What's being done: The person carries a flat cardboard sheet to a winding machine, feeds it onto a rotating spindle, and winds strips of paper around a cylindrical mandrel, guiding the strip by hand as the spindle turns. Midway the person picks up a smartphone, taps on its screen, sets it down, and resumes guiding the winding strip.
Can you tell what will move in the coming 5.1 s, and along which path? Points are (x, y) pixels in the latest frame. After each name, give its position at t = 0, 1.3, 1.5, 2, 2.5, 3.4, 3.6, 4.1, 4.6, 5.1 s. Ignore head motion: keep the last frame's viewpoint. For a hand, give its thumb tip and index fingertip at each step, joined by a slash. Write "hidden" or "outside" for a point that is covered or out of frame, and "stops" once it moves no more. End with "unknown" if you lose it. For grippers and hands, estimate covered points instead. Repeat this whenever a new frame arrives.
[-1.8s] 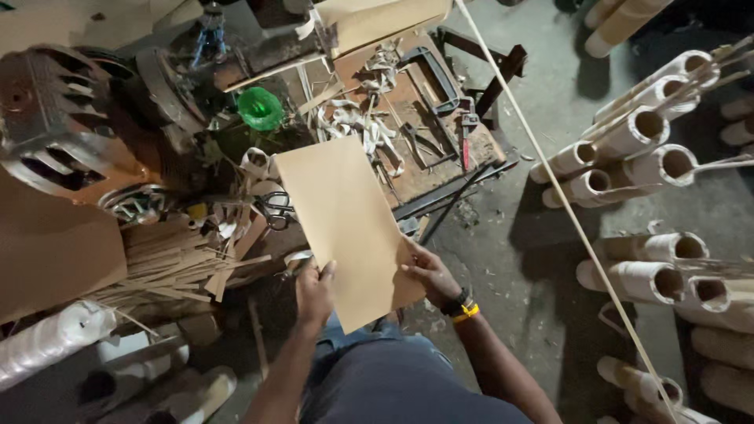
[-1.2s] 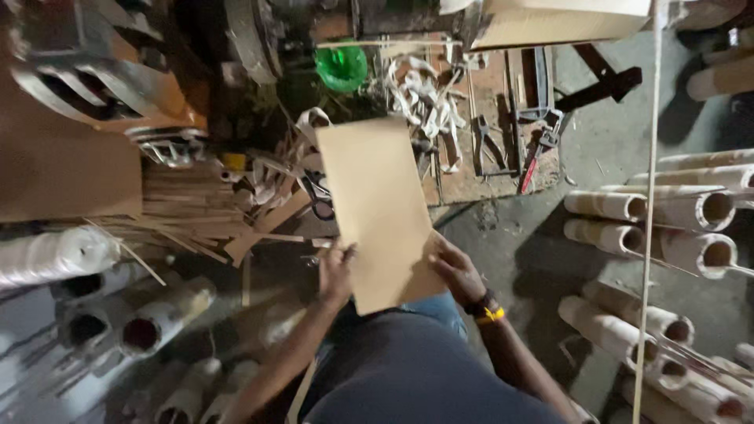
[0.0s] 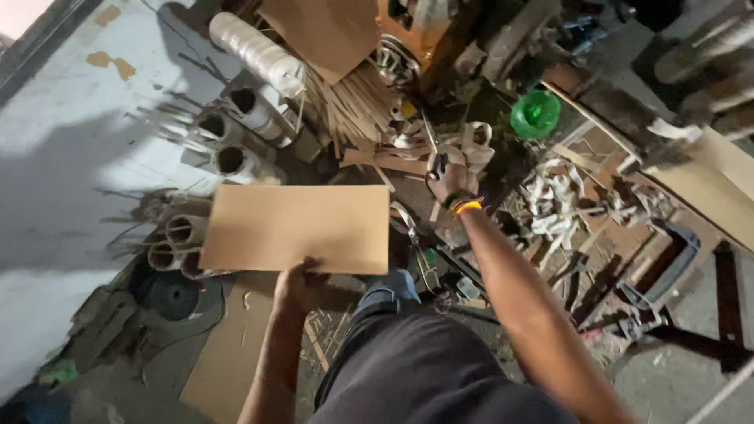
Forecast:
tan cardboard sheet: (297, 228) (684, 262) (689, 255) (671, 245) (630, 242) (527, 169) (510, 171) (490, 159) (423, 166) (392, 142)
large black-handled scissors: (434, 153) outside outside (546, 401) outside (567, 312) (559, 306) (534, 280) (506, 232) (471, 174)
left hand: (323, 274)/(325, 264) (682, 299)/(687, 301) (675, 298)/(690, 292) (670, 287)/(667, 284) (620, 286)/(617, 287) (534, 234)/(535, 222) (527, 235)/(528, 225) (501, 220)/(500, 208) (455, 220)/(456, 217) (422, 190)/(420, 187)
right hand: (425, 174)/(436, 163) outside outside (526, 400)/(520, 395) outside (545, 398)/(528, 342) (533, 389)/(523, 336) (492, 332)/(497, 330) (471, 273)/(471, 278) (456, 207)/(453, 204)

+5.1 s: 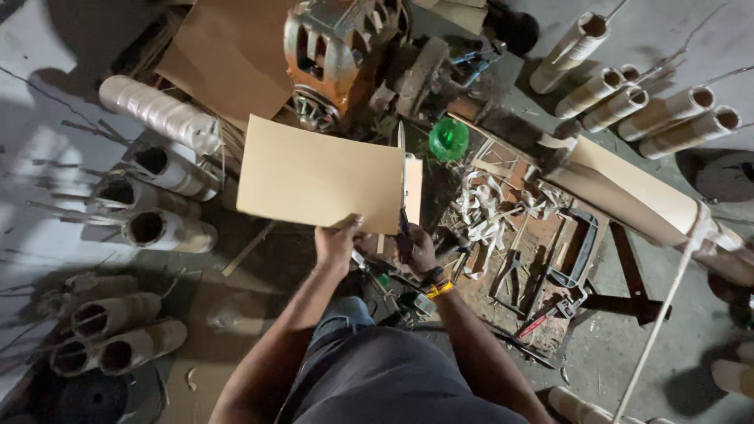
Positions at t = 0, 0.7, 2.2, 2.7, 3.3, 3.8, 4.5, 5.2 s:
tan cardboard sheet: (323, 177) (312, 116) (328, 131) (354, 150) (366, 151) (362, 167) (359, 202) (334, 210)
large black-handled scissors: (403, 194) (392, 253) (380, 260) (390, 261) (389, 249) (384, 245) (370, 195) (353, 195)
left hand: (361, 217)/(358, 215) (298, 175)/(284, 157) (320, 193)/(305, 182) (331, 189)/(319, 174) (340, 201)/(325, 177) (345, 215)/(329, 189) (346, 239)/(335, 220) (329, 239)/(321, 223)
right hand: (396, 227)/(393, 225) (406, 297)/(396, 288) (391, 318)/(393, 307) (396, 312)/(395, 306) (397, 297)/(395, 298) (387, 287)/(386, 287) (367, 262)/(356, 237) (343, 223)/(348, 223)

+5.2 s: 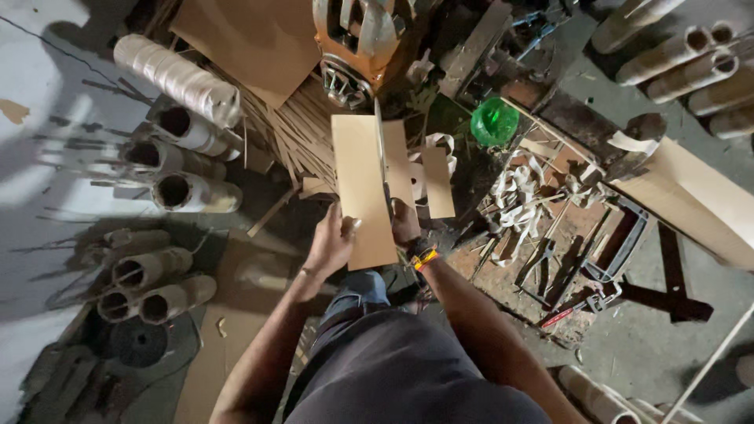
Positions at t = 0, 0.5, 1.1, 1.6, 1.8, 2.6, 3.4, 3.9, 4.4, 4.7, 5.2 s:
tan cardboard sheet: (363, 191) (460, 170) (648, 234) (639, 202) (633, 197) (635, 194) (676, 192) (682, 190) (672, 185) (686, 191) (675, 190)
large black-handled scissors: (384, 171) (406, 204) (400, 215) stops
long paper winding strip: (713, 359) (713, 359) (713, 359) (713, 359) (713, 359) (713, 359) (713, 359) (713, 359) (713, 359) (713, 359) (674, 332)
left hand: (356, 222)/(348, 204) (388, 197)/(398, 177) (613, 216)/(643, 228) (594, 208)/(631, 210) (578, 199)/(606, 203) (562, 195)/(591, 198) (615, 205)/(681, 185) (636, 196)/(686, 190) (634, 184)/(676, 188) (638, 216)/(688, 193) (628, 211)/(688, 190)
right hand: (372, 204)/(377, 205) (428, 207)/(433, 190) (691, 282)/(685, 264) (703, 233)/(685, 236) (688, 235)/(666, 235) (667, 232)/(665, 237) (690, 206)/(670, 205) (680, 214)/(667, 212) (652, 232)/(646, 225) (677, 375)/(715, 380) (625, 379)/(613, 359)

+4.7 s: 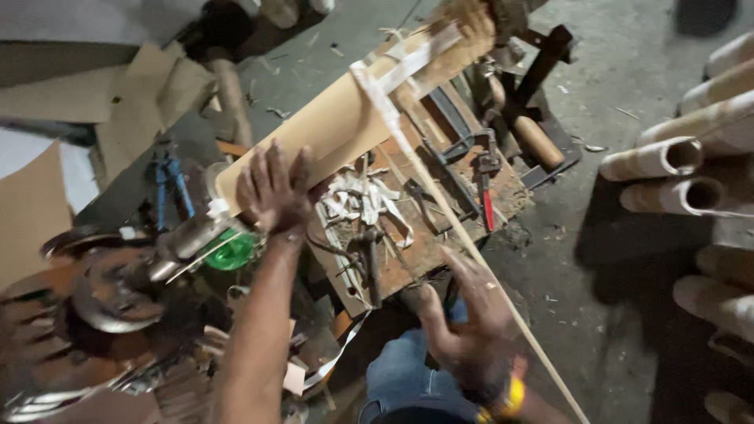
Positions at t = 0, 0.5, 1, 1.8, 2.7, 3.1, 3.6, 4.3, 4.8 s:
long paper winding strip: (477, 253) (429, 216) (422, 210) (425, 209) (411, 175) (406, 165) (410, 160) (417, 173) (422, 171)
left hand: (329, 178)/(301, 146) (324, 182)/(294, 150) (325, 182)/(293, 149) (326, 184)/(286, 145) (311, 172)/(279, 114) (298, 158)/(279, 120) (287, 145)/(272, 125) (274, 150)/(250, 136) (303, 153)/(269, 128)
right hand: (430, 285)/(451, 247) (470, 279)/(452, 273) (468, 280)/(452, 273) (468, 278)/(453, 268) (441, 225)/(427, 216) (433, 210)/(420, 201) (430, 193)/(414, 187) (444, 211)/(444, 227) (455, 219)/(456, 238)

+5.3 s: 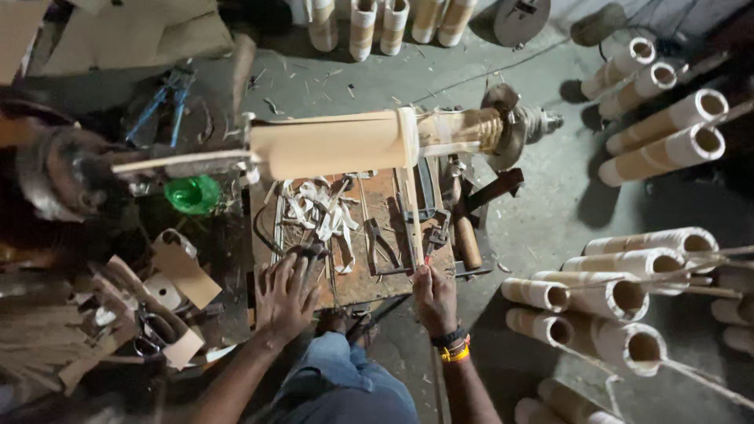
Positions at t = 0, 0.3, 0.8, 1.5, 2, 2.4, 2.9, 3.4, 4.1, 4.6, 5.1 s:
long paper winding strip: (415, 218) (421, 208) (428, 190) (436, 232) (410, 236) (394, 224) (385, 236) (387, 232) (380, 226) stops
metal hammer: (309, 265) (309, 265) (309, 265) (305, 272) (305, 279) (369, 117) (348, 110) (359, 102) (362, 120) (379, 135) (377, 134)
left hand: (317, 287)/(303, 256) (299, 302)/(281, 271) (262, 339)/(236, 319) (321, 274)/(308, 269) (320, 271)/(309, 255) (380, 133)/(378, 139) (388, 122)/(378, 124) (397, 111)/(383, 120) (380, 128)/(355, 142) (394, 131)/(375, 141) (394, 123)/(379, 139)
right hand: (425, 268)/(416, 280) (429, 250)/(421, 265) (436, 237)/(435, 247) (443, 290)/(434, 298) (421, 286)/(416, 301) (405, 275)/(404, 283) (394, 288)/(393, 295) (398, 291)/(396, 297) (389, 291)/(388, 288) (391, 289)/(391, 288) (393, 285)/(391, 288)

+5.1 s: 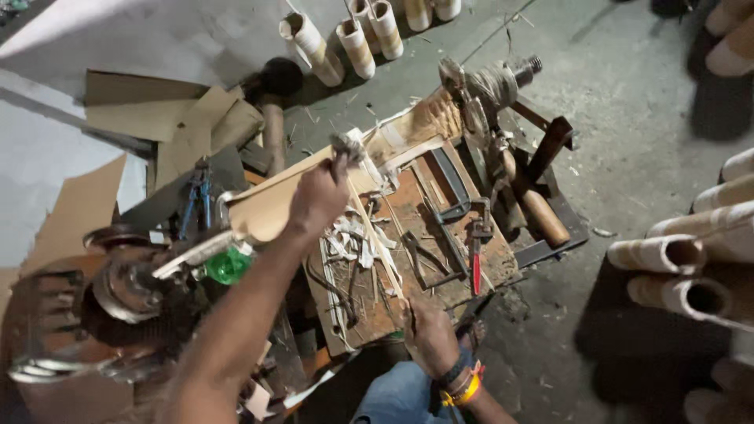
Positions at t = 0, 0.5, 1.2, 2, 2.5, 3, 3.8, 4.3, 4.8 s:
long paper winding strip: (379, 247) (377, 247) (381, 255) (387, 256) (390, 258) (389, 269) (389, 265) (392, 256) (408, 258)
metal hammer: (342, 159) (337, 158) (313, 232) (331, 210) (332, 212) (328, 216) (337, 206) (359, 272) (368, 286)
left hand: (336, 146)/(339, 165) (343, 154)/(334, 170) (285, 212)/(310, 222) (309, 192)/(332, 201) (313, 191)/(334, 202) (310, 195)/(329, 205) (304, 186)/(328, 196) (360, 274)/(368, 289) (375, 288)/(367, 291)
right hand: (407, 306)/(408, 309) (407, 307)/(409, 311) (409, 310)/(412, 316) (413, 316)/(416, 329) (419, 326)/(420, 338) (415, 334)/(414, 344) (417, 329)/(420, 337) (418, 324)/(420, 336) (430, 325)/(433, 339)

